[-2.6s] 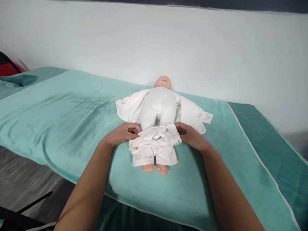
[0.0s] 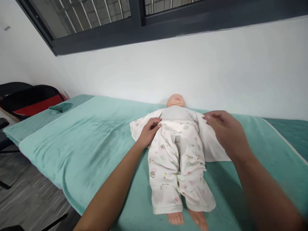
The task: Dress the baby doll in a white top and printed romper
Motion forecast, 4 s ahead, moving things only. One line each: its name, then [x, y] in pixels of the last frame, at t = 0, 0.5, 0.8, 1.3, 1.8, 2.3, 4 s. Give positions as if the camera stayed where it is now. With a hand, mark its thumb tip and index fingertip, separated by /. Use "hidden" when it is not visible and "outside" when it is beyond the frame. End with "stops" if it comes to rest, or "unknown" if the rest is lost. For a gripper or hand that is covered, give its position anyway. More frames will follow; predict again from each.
left hand: [162, 124]/[162, 123] [162, 125]/[162, 123] [162, 126]/[161, 123] [164, 119]/[165, 120] [163, 119]/[165, 121] [169, 125]/[165, 124] [161, 128]/[162, 128]

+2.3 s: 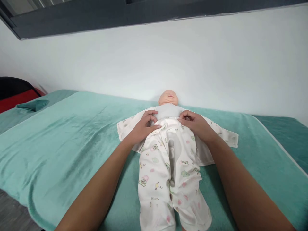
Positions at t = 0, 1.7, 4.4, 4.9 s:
left hand: [160, 126]/[156, 125] [152, 129]/[153, 128] [153, 120]/[153, 127] unknown
right hand: [178, 119]/[181, 120] [183, 131]/[185, 133] [181, 130]/[180, 128] [182, 127]/[187, 125]

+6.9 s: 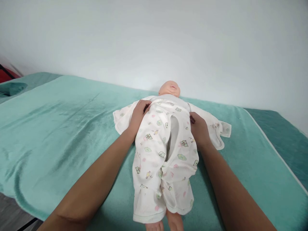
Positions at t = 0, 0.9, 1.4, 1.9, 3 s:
left hand: [151, 106]/[153, 107] [153, 104]/[154, 105] [160, 101]/[155, 104] [161, 96]/[157, 98] [154, 106]/[162, 97]
right hand: [186, 120]/[182, 118] [187, 113]/[185, 112] [178, 112]/[180, 112] [175, 106]/[178, 109] [179, 102]/[173, 100]

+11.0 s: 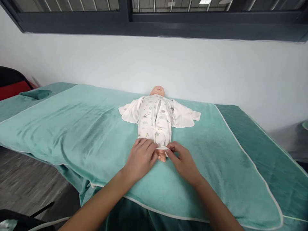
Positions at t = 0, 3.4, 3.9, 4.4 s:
left hand: [155, 150]/[158, 149] [140, 120]/[143, 120] [143, 122]/[145, 120] [144, 124]/[148, 123]

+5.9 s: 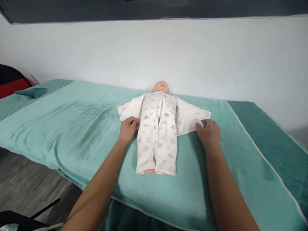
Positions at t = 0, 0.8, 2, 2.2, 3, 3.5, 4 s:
left hand: [134, 123]/[138, 124] [133, 122]/[136, 122] [126, 115]/[124, 116] [126, 108]/[125, 110] [151, 124]/[156, 123] [160, 102]/[165, 99] [157, 90]/[160, 92]
right hand: [196, 123]/[199, 121] [165, 125]/[165, 120] [169, 122]/[170, 131] [169, 121]/[171, 131] [169, 120]/[170, 130] [173, 117]/[173, 127] [173, 101]/[172, 103]

